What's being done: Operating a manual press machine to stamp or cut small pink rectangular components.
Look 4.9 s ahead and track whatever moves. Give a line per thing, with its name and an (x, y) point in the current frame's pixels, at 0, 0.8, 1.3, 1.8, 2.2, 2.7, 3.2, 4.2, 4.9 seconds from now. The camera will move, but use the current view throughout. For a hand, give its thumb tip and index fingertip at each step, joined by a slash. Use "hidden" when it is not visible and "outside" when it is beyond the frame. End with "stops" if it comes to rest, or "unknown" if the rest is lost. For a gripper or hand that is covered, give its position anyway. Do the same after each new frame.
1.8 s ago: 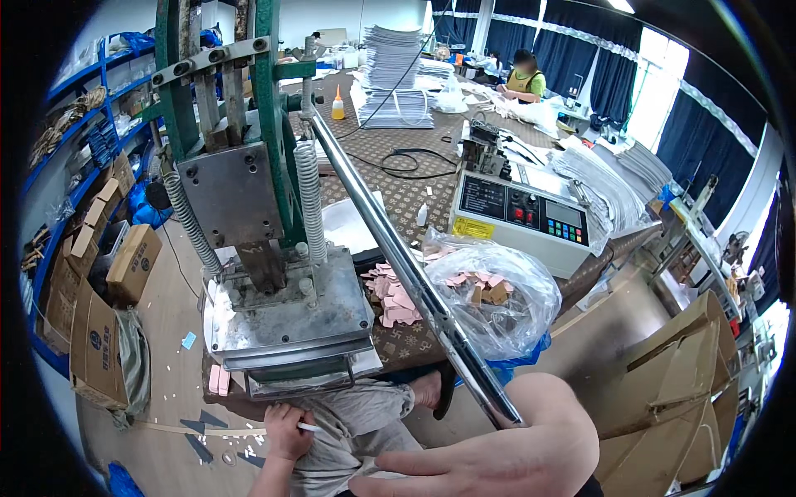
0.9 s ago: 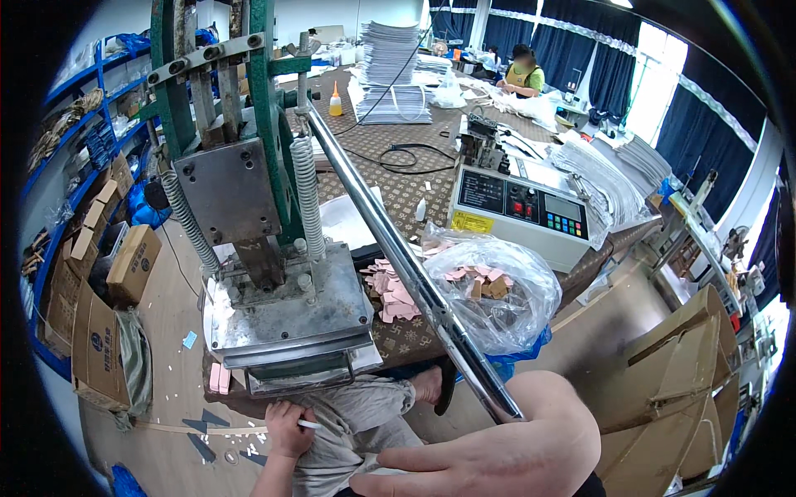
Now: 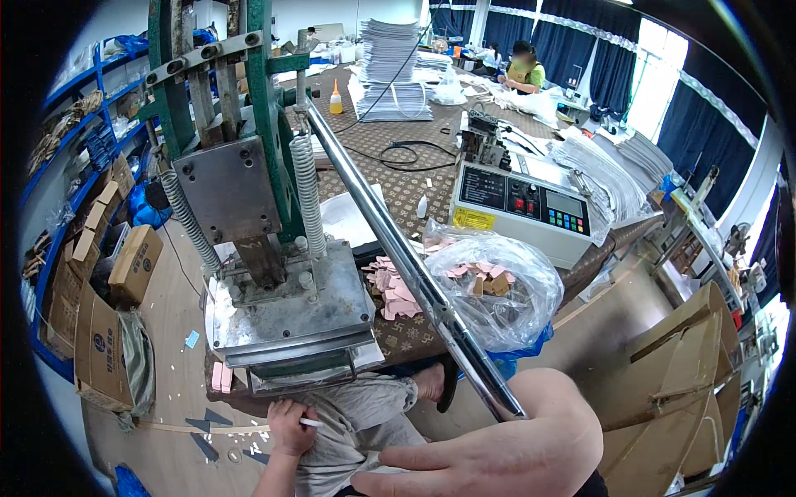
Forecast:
white-handled awl: (310, 421) (309, 422) (309, 422) (309, 420) (310, 421) (310, 421) (310, 421) (311, 421) (184, 388)
chrome press lever: (403, 256) (403, 256) (403, 256) (405, 259) (409, 262) (406, 261) (407, 261) (406, 257) (364, 279)
left hand: (310, 412)/(305, 416) (311, 412)/(304, 416) (311, 412)/(304, 416) (313, 410)/(305, 415) (313, 410)/(306, 414) (313, 410)/(306, 415) (313, 410)/(306, 415) (314, 409)/(308, 414) (193, 384)/(202, 388)

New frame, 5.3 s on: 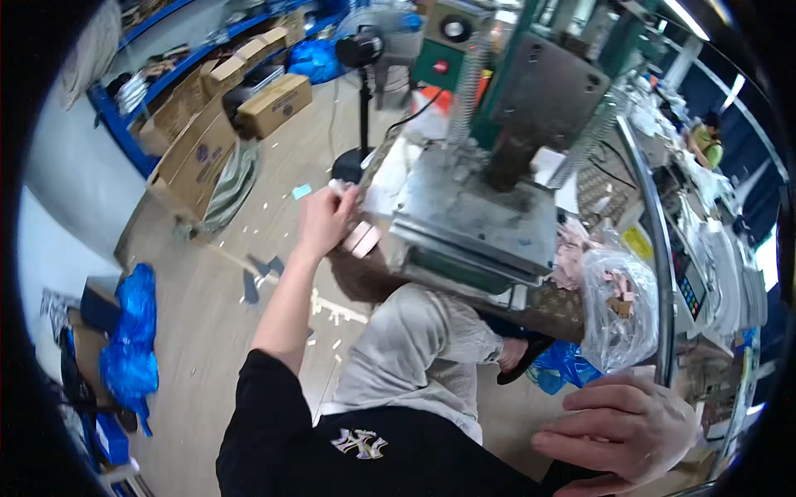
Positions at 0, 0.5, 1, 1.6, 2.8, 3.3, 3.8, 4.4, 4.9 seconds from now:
white-handled awl: (337, 189) (322, 202) stops
left hand: (354, 190)/(346, 200) (342, 201)/(337, 207) (337, 202)/(335, 212) (332, 199)/(333, 213) (333, 198)/(332, 213) (335, 197)/(333, 213) (335, 197)/(333, 213) (339, 206)/(337, 215) (339, 202)/(336, 211)
right hand: (556, 484)/(545, 430) (563, 485)/(543, 456) (577, 474)/(548, 448) (573, 450)/(554, 431) (577, 474)/(547, 444) (573, 476)/(539, 444) (571, 478)/(539, 451) (568, 469)/(553, 446) (581, 462)/(565, 440)

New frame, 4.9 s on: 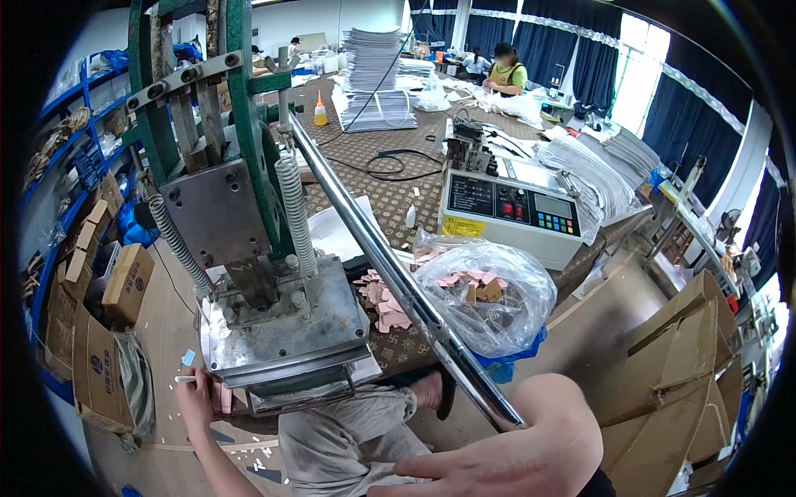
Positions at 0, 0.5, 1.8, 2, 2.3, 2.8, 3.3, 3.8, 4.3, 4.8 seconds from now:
white-handled awl: (185, 379) (187, 378) (187, 379) (187, 379) (187, 379) (187, 379) (187, 379) (187, 390) (201, 410) (285, 427)
chrome press lever: (394, 272) (394, 271) (393, 273) (394, 273) (394, 272) (393, 273) (395, 274) (378, 328) (396, 351) (449, 281)
left hand: (197, 370)/(201, 377) (197, 370)/(201, 379) (197, 369)/(200, 376) (197, 369)/(200, 376) (197, 369)/(200, 377) (198, 370)/(202, 378) (198, 369)/(202, 376) (193, 374)/(198, 374) (195, 383)/(198, 377) (281, 397)/(277, 390)

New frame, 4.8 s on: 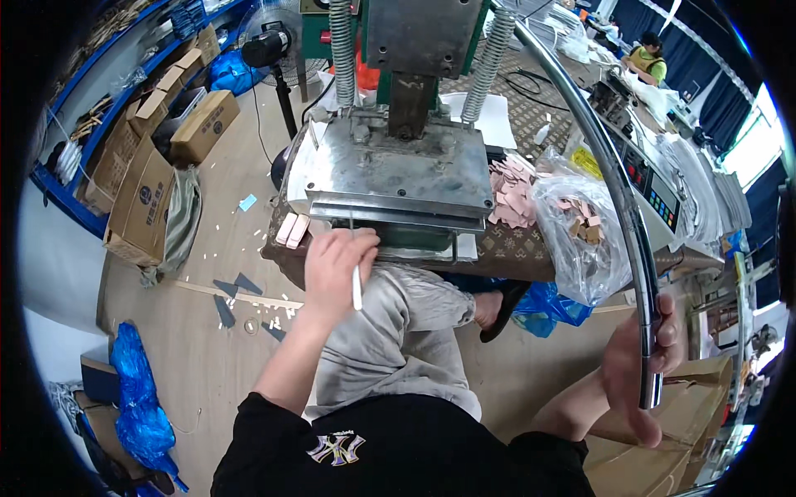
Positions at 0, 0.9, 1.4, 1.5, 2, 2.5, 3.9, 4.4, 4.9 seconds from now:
white-handled awl: (356, 280) (388, 283) (386, 288) (386, 289) (387, 281) (389, 274) (382, 274) stops
chrome press lever: (616, 180) (627, 167) (629, 168) (628, 168) (626, 169) (625, 171) (603, 150) (595, 147) (597, 156)
left hand: (367, 245)/(367, 236) (403, 255)/(398, 252) (408, 264)/(400, 254) (410, 265)/(402, 251) (399, 261)/(401, 231) (399, 258)/(398, 224) (388, 260)/(391, 227) stops
right hand: (624, 451)/(656, 373) (671, 408)/(677, 358) (672, 407)/(679, 356) (671, 408)/(679, 355) (669, 413)/(674, 362) (668, 415)/(674, 362) (639, 400)/(635, 365) (635, 396)/(632, 364) (631, 401)/(630, 366)

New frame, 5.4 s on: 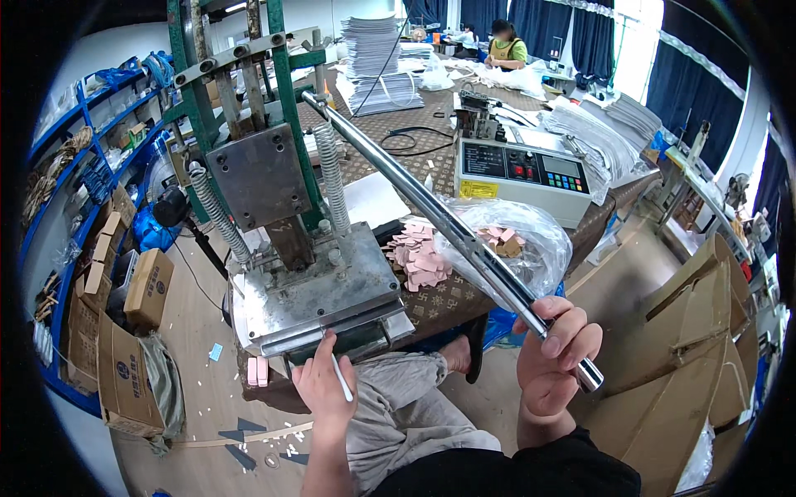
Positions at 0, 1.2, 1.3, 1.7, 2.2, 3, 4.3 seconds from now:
chrome press lever: (438, 215) (440, 215) (440, 215) (441, 217) (441, 217) (441, 218) (462, 211)
left hand: (342, 360)/(330, 336) (342, 359)/(330, 336) (342, 360)/(330, 335) (342, 360)/(330, 335) (341, 361)/(329, 337) (342, 362)/(330, 336) (354, 356)/(348, 353)

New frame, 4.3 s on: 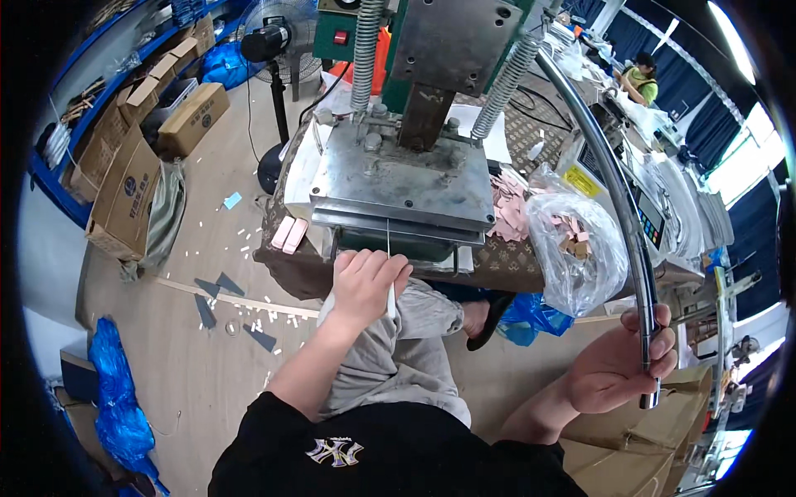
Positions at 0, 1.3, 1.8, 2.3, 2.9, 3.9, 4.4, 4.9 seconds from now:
white-handled awl: (391, 290) (394, 291) (393, 294) (388, 329) (331, 257) (331, 260) (327, 266) (322, 290)
chrome press lever: (616, 193) (631, 181) (691, 215) (744, 257) hidden hidden hidden hidden
small pink rectangular piece: hidden hidden hidden (401, 218) (400, 218) (400, 218) (400, 211) (402, 261)
left hand: (403, 266)/(402, 260) (406, 266)/(403, 263) (404, 268)/(403, 267) (399, 306)/(401, 298) (360, 237)/(357, 230) (357, 235)/(356, 236) (355, 236)/(355, 235) (368, 272)/(365, 271)
right hand: (647, 394)/(651, 364) (672, 396)/(682, 361) unknown

